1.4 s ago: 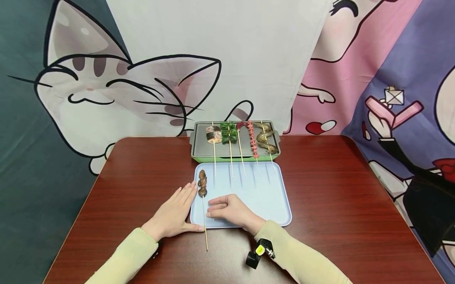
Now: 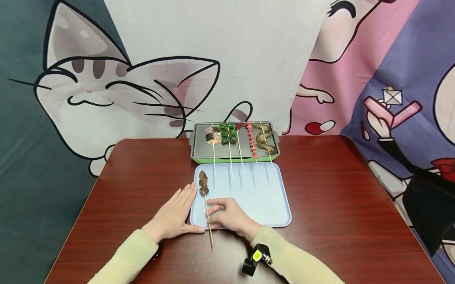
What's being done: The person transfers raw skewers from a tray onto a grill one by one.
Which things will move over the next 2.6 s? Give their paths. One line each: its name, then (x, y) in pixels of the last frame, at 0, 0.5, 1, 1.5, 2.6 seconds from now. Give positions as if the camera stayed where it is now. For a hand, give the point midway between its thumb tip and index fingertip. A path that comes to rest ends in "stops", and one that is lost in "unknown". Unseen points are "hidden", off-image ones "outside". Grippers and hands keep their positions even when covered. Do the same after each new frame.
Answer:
brown meat skewer: (205, 197) (203, 186) (204, 160) (206, 144) (202, 143)
right hand: (205, 213) (204, 204) (203, 179) (206, 162) (201, 154)

